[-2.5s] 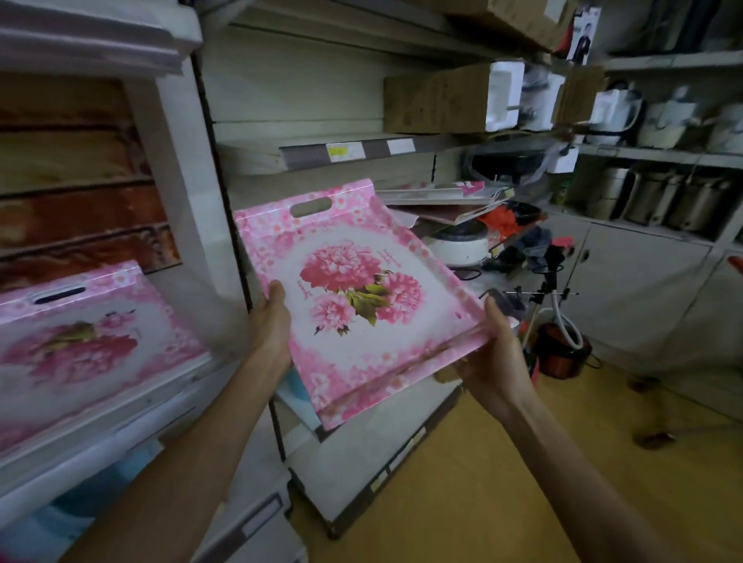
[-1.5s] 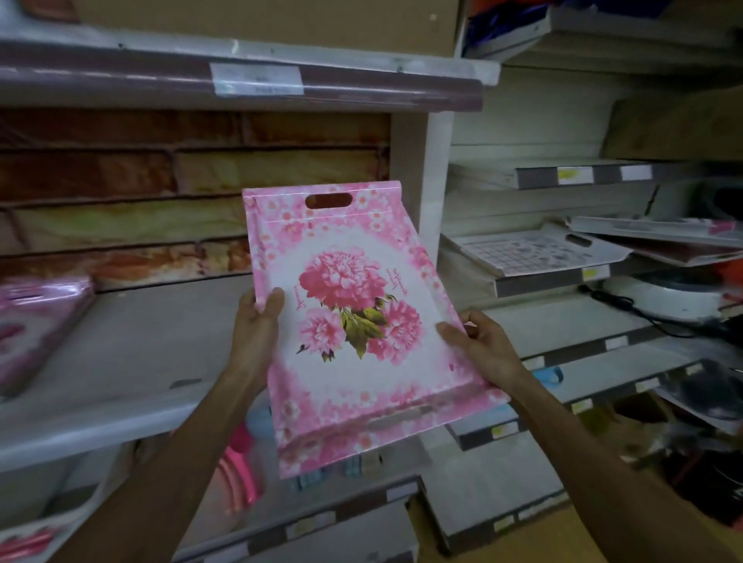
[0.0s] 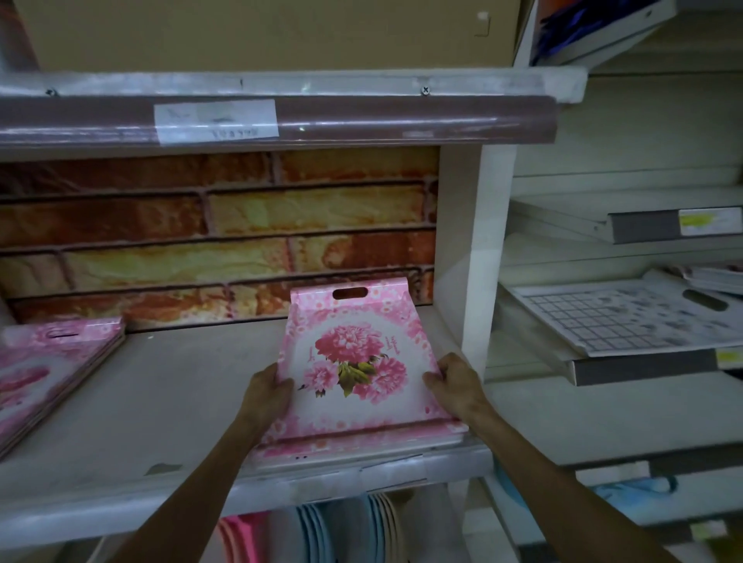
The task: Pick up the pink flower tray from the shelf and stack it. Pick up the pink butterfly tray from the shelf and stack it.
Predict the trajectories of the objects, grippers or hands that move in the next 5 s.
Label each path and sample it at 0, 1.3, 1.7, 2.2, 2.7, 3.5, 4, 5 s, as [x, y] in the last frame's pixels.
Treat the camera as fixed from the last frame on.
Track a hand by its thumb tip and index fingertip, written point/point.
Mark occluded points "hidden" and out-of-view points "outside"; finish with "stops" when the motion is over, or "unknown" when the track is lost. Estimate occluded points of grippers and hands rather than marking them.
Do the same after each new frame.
left hand: [284, 384]/[294, 373] [340, 345]/[353, 340] [473, 353]/[496, 349] [717, 354]/outside outside outside outside outside
right hand: [431, 372]/[437, 373] [504, 377]/[504, 383] [711, 387]/[706, 397] outside outside outside outside outside

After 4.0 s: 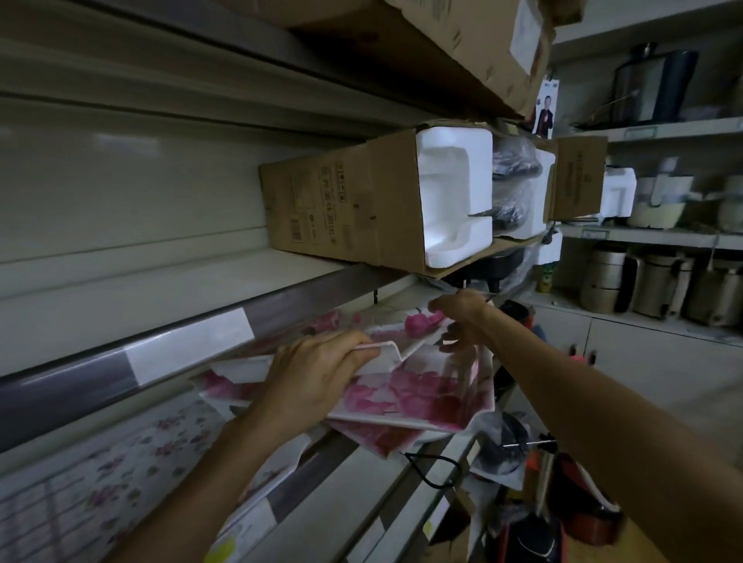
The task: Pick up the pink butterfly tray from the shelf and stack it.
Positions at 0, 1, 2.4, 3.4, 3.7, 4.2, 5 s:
white tray with pink orchids and butterfly: [354, 339] [374, 346] outside hidden hidden hidden hidden
left hand: [371, 347]/[372, 354] [422, 380]/[413, 386] unknown
right hand: [429, 312]/[435, 315] [467, 322]/[465, 307] outside unknown

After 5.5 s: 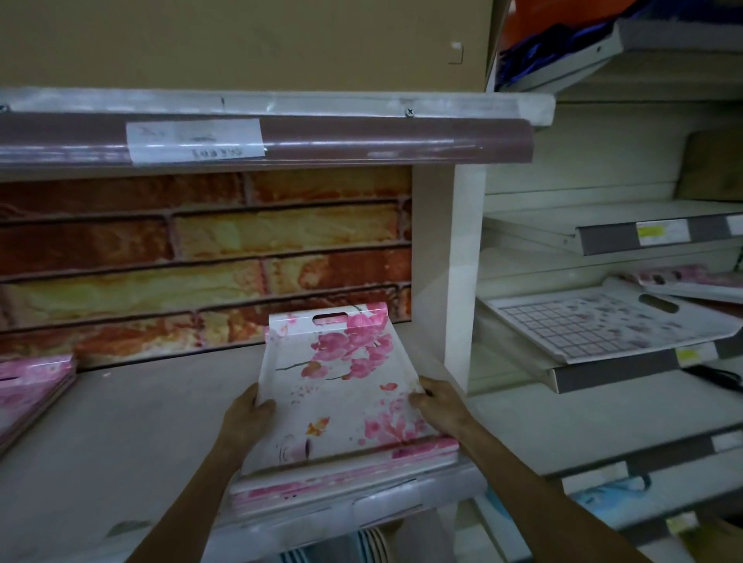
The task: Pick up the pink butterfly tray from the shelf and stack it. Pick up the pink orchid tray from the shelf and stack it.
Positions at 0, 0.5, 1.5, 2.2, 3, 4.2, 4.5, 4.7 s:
white tray with pink orchids and butterfly: [337, 395] [330, 399] [253, 375] stops
white tray with pink orchids: [708, 288] [708, 288] [708, 288] [708, 288] outside outside outside outside
left hand: [267, 403]/[269, 387] [268, 407]/[266, 397] [567, 368]/[582, 365] outside outside [715, 326]/[706, 336] [712, 367]/[732, 370] [696, 399]/[700, 402]
right hand: [414, 397]/[400, 391] [417, 389]/[416, 386] outside outside outside outside outside outside

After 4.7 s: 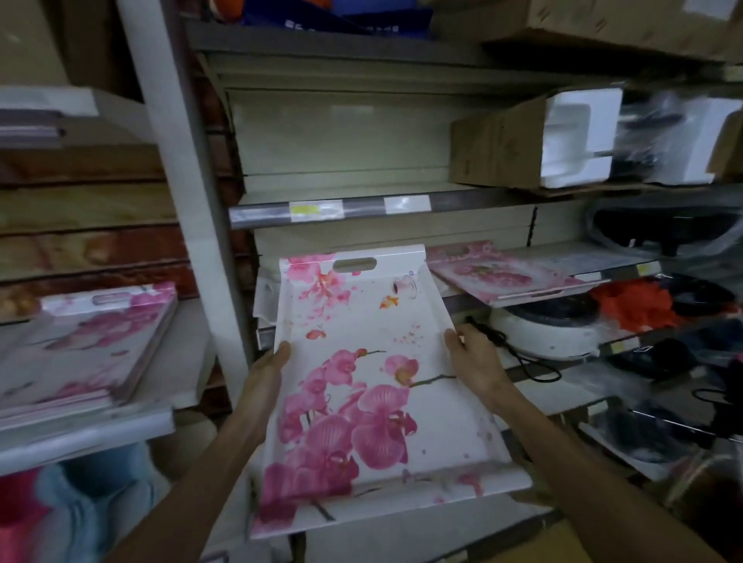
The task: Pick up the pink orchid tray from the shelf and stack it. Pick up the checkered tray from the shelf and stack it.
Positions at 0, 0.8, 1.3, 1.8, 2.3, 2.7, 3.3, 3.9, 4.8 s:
white tray with pink orchids: [366, 381] [140, 434] [7, 438] [34, 383] [75, 335] [93, 340] [127, 365] [131, 374] [122, 351]
left hand: [290, 344]/[303, 347] outside outside outside outside outside outside/[3, 347] outside [153, 314]/[167, 313]
right hand: [449, 328]/[446, 338] [229, 364]/[231, 375] [81, 369]/[91, 376] [88, 322]/[89, 333] [104, 297]/[113, 284] [113, 312]/[115, 299] [141, 330]/[144, 327] [139, 323]/[141, 326] [259, 292]/[257, 292]

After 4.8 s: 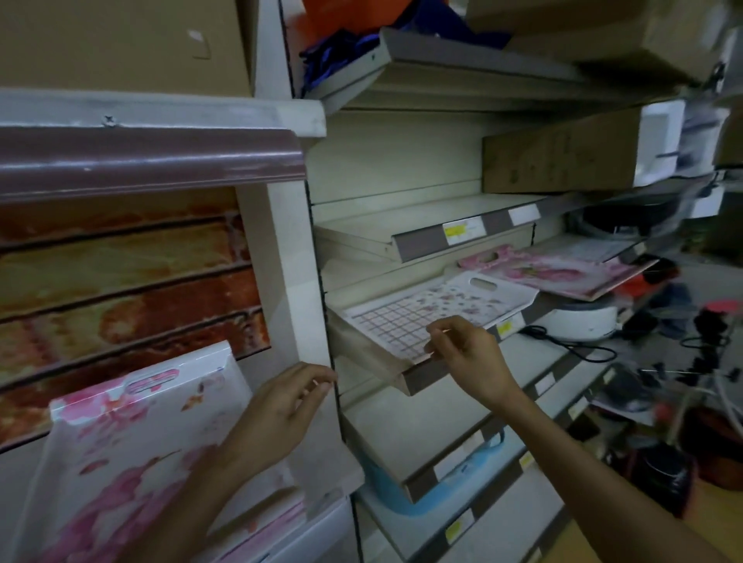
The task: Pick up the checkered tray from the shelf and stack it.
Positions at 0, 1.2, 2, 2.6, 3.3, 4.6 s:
white checkered floral tray: [435, 313] [444, 303] [463, 328] [519, 400] [461, 446] [146, 431]
left hand: [324, 386]/[339, 380] [430, 326]/[444, 324] [523, 399]/[515, 386] [466, 389]/[466, 373] [363, 449]/[380, 438] [1, 501]/outside
right hand: [435, 330]/[428, 331] [506, 285]/[505, 300] [530, 308]/[521, 307] [621, 366]/[594, 368] [591, 403]/[565, 419] [245, 420]/[235, 395]

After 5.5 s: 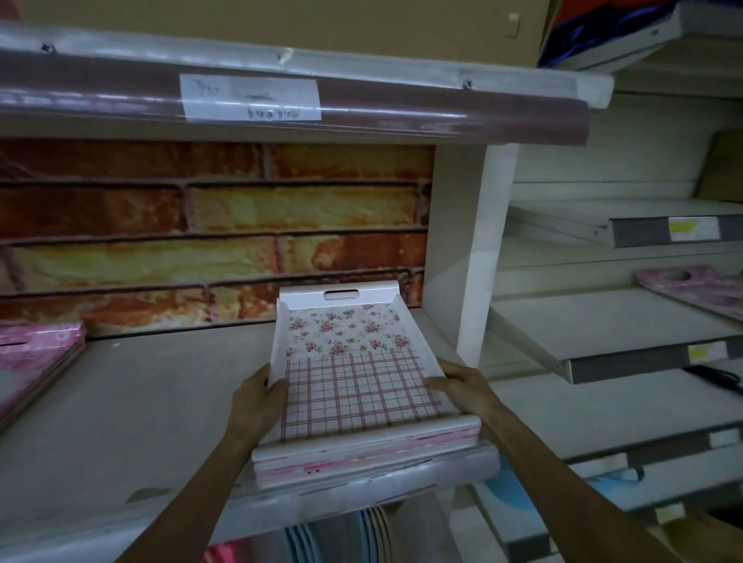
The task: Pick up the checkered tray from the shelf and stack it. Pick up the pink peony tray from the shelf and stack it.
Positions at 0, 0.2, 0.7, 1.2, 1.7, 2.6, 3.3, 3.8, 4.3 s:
white checkered floral tray: [352, 371] [349, 377] [393, 357] stops
pink peony flower tray: [706, 290] [706, 290] [706, 290] [706, 290] [706, 290] outside outside outside outside
left hand: [282, 379]/[282, 366] [281, 384]/[279, 371] [311, 335]/[324, 327] [525, 312]/[536, 310] [688, 303]/[693, 303] [734, 303]/[733, 303] [738, 282]/[734, 291] outside outside
right hand: [424, 384]/[420, 361] [424, 388]/[420, 359] [503, 328]/[499, 328] [723, 313]/[711, 317] outside outside outside outside outside

